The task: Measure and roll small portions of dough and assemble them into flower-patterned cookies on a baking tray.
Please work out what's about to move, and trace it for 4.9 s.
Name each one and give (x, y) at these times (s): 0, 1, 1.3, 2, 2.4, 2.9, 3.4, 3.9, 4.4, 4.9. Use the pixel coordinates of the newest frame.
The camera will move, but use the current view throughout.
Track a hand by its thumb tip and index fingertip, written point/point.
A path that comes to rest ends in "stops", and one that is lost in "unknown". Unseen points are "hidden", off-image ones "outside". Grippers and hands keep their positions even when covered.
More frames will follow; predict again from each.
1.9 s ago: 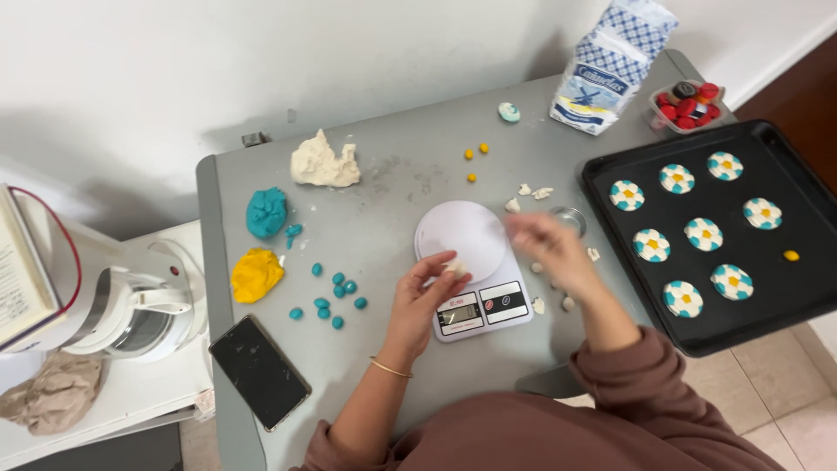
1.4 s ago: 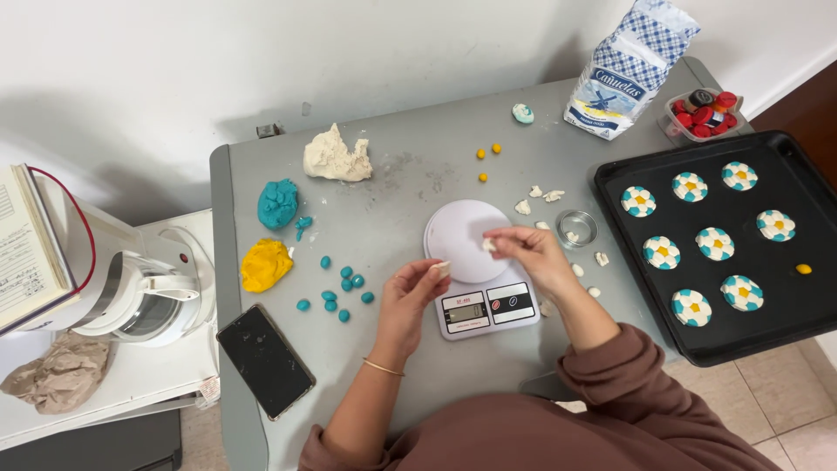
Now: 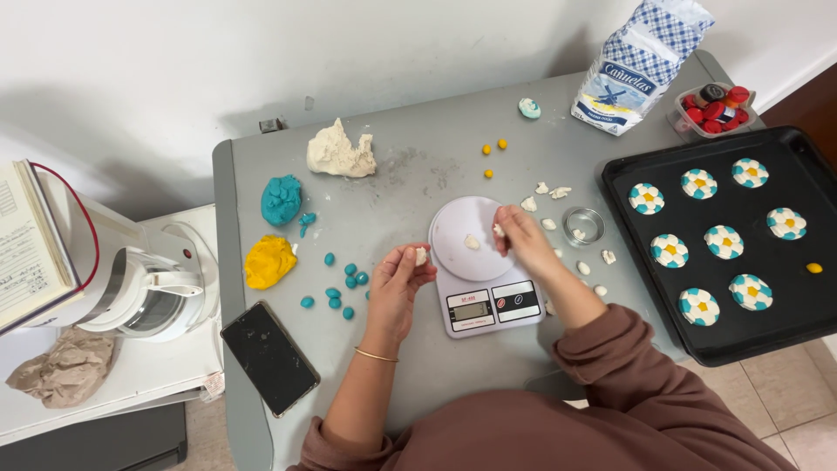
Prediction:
white dough piece: (420, 256) (420, 262) (416, 267) (436, 259) (472, 234) (472, 234) (473, 233) (476, 255) hidden hidden
white dough piece: (472, 242) (519, 224) (530, 221) (556, 213) stops
white dough piece: (498, 230) (486, 241) (482, 245) (533, 238) (563, 234) hidden hidden hidden hidden hidden
left hand: (410, 250)/(425, 249) (408, 254)/(425, 254) (404, 257)/(423, 256) (434, 261)/(440, 253) (458, 237)/(462, 214) (402, 237)/(400, 222) (431, 249)/(427, 233) (465, 257)/(469, 246) (439, 283)/(491, 257) (455, 315)/(496, 275)
right hand: (503, 212)/(491, 227) (505, 237)/(506, 225) (516, 227)/(510, 198) (473, 262)/(466, 238) (563, 239)/(557, 223) (540, 275)/(540, 265) (467, 246)/(471, 223) (474, 272)/(479, 245) (467, 346)/(474, 254) (493, 360)/(514, 262)

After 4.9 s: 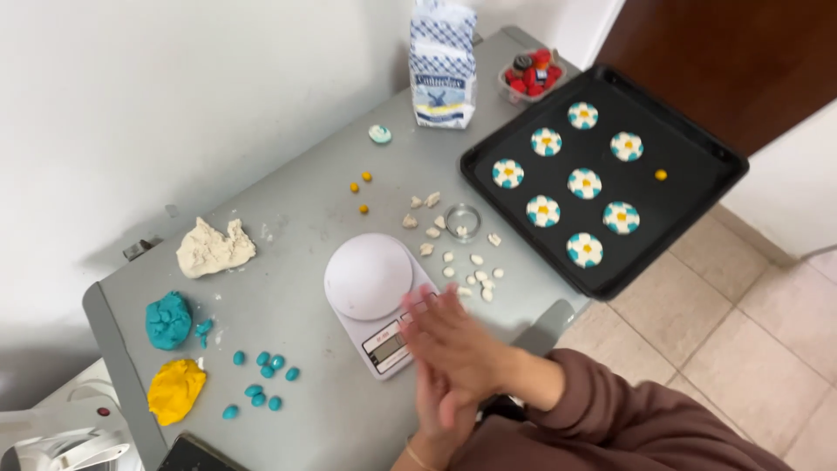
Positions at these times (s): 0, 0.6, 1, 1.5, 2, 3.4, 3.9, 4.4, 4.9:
left hand: (383, 387)/(414, 322) (468, 312)/(480, 262) (499, 311)/(481, 273) (505, 288)/(497, 260) (505, 310)/(522, 262) (439, 385)/(402, 318) (432, 354)/(430, 312) (454, 298)/(454, 268) (427, 316)/(465, 258)
right hand: (438, 411)/(418, 307) (544, 388)/(488, 310) (513, 257)/(509, 240) (535, 308)/(522, 288) (561, 360)/(507, 297) (507, 279)/(493, 271) (481, 305)/(475, 301) (482, 330)/(479, 309) (490, 406)/(437, 303)

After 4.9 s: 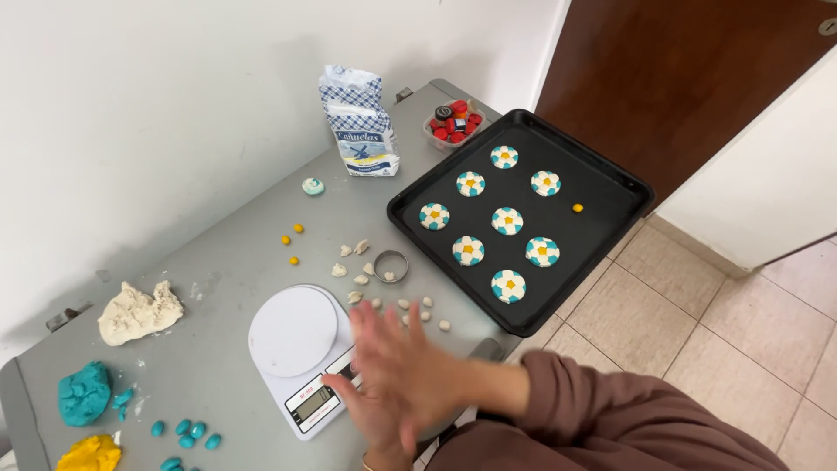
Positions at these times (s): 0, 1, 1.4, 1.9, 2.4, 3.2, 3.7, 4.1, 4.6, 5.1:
left hand: (327, 372)/(372, 308) (269, 400)/(284, 314) (291, 395)/(303, 334) (391, 355)/(399, 315) (376, 397)/(373, 337) (329, 369)/(324, 322) (339, 338)/(360, 300) (354, 342)/(373, 301) (352, 321)/(383, 279) (290, 376)/(286, 316)
right hand: (386, 465)/(339, 357) (401, 321)/(391, 292) (389, 380)/(385, 367) (390, 438)/(339, 357) (402, 458)/(355, 342) (405, 287)/(400, 282) (369, 342)/(374, 333) (381, 388)/(350, 312) (395, 371)/(370, 286) (390, 285)/(379, 261)

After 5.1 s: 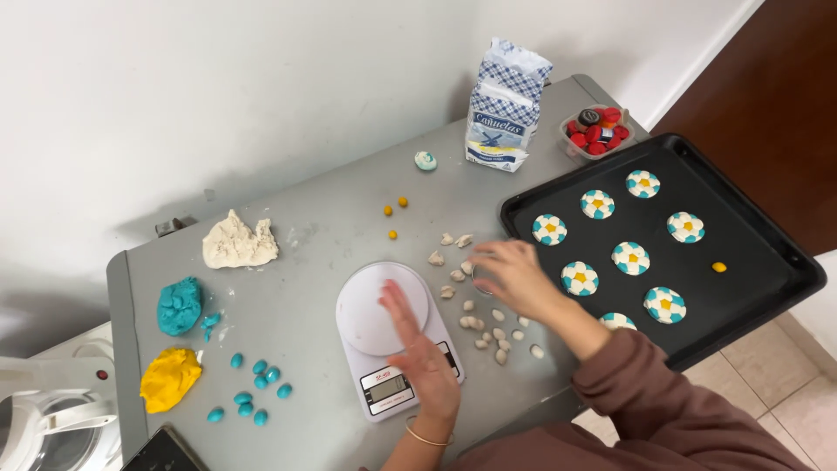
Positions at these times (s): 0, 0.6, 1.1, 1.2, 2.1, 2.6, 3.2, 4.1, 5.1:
left hand: (398, 352)/(391, 286) (420, 305)/(432, 273) (464, 376)/(434, 319) (461, 355)/(451, 286) (408, 320)/(414, 281) (464, 307)/(479, 266) (425, 332)/(459, 279) (436, 329)/(464, 284) (449, 355)/(447, 273)
right hand: (482, 280)/(476, 253) (452, 335)/(433, 328) (479, 456)/(443, 352) (477, 441)/(440, 341) (442, 266)/(441, 257) (452, 363)/(428, 286) (472, 420)/(462, 308) (447, 321)/(446, 250) (464, 423)/(425, 319)

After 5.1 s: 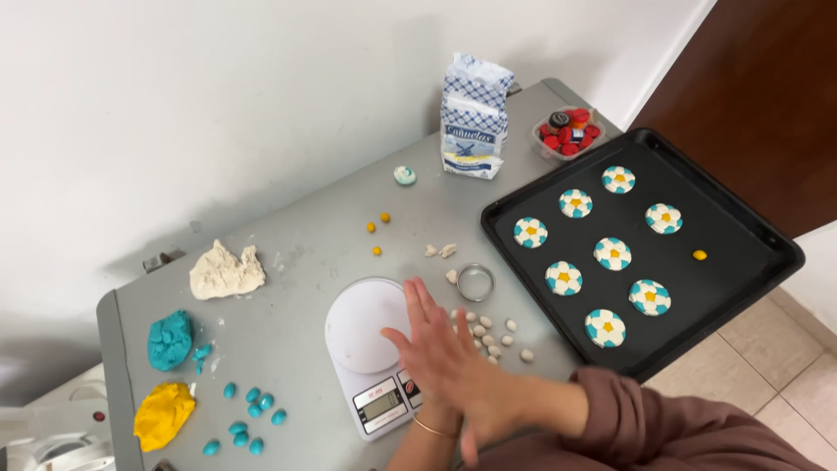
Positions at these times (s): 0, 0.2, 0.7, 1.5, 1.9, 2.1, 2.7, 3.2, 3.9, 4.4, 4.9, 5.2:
left hand: (432, 374)/(426, 289) (408, 336)/(448, 291) (395, 336)/(429, 276) (374, 314)/(395, 277) (543, 243)/(569, 214) (562, 257)/(586, 224) (422, 373)/(438, 318) (415, 315)/(427, 281) (450, 343)/(434, 286) (452, 322)/(452, 274) (410, 322)/(411, 279) (372, 319)/(384, 280)
right hand: (451, 442)/(406, 338) (457, 407)/(436, 304) (464, 429)/(422, 342) (424, 338)/(420, 327) (420, 355)/(415, 290) (444, 401)/(417, 316) (442, 371)/(416, 308) (453, 259)/(450, 247) (460, 395)/(433, 287) (449, 412)/(424, 312) (440, 258)/(433, 237) (435, 306)/(420, 287)

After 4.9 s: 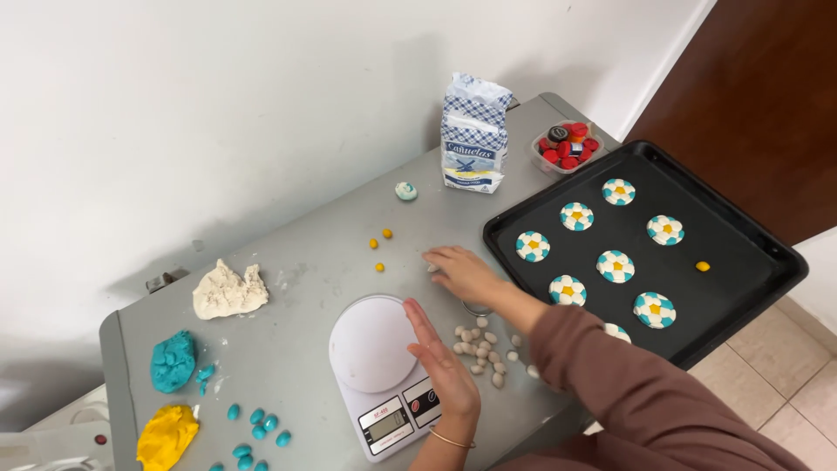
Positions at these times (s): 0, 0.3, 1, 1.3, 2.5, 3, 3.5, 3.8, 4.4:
white dough piece: (432, 267) hidden hidden hidden (507, 365) (683, 254) (684, 248) (688, 251) (694, 254)
small white dough ball: hidden hidden (523, 327) (523, 327) (537, 329) (691, 243) (682, 248) (686, 248) (688, 254)
small white dough ball: hidden hidden (519, 343) (519, 343) hidden hidden hidden hidden (691, 263)
left hand: (408, 347)/(408, 303) (370, 345)/(381, 304) (440, 434)/(459, 383) (456, 445)/(467, 383) (511, 366)/(503, 356) (674, 263)/(673, 254) (666, 260)/(674, 246) (673, 268)/(678, 250) (678, 268)/(686, 252)
right hand: (436, 279)/(429, 259) (433, 329)/(418, 310) (477, 437)/(442, 329) (476, 460)/(436, 352) (542, 338)/(536, 327) (685, 250)/(678, 242) (681, 257)/(669, 249) (691, 266)/(678, 250) (694, 266)/(681, 256)

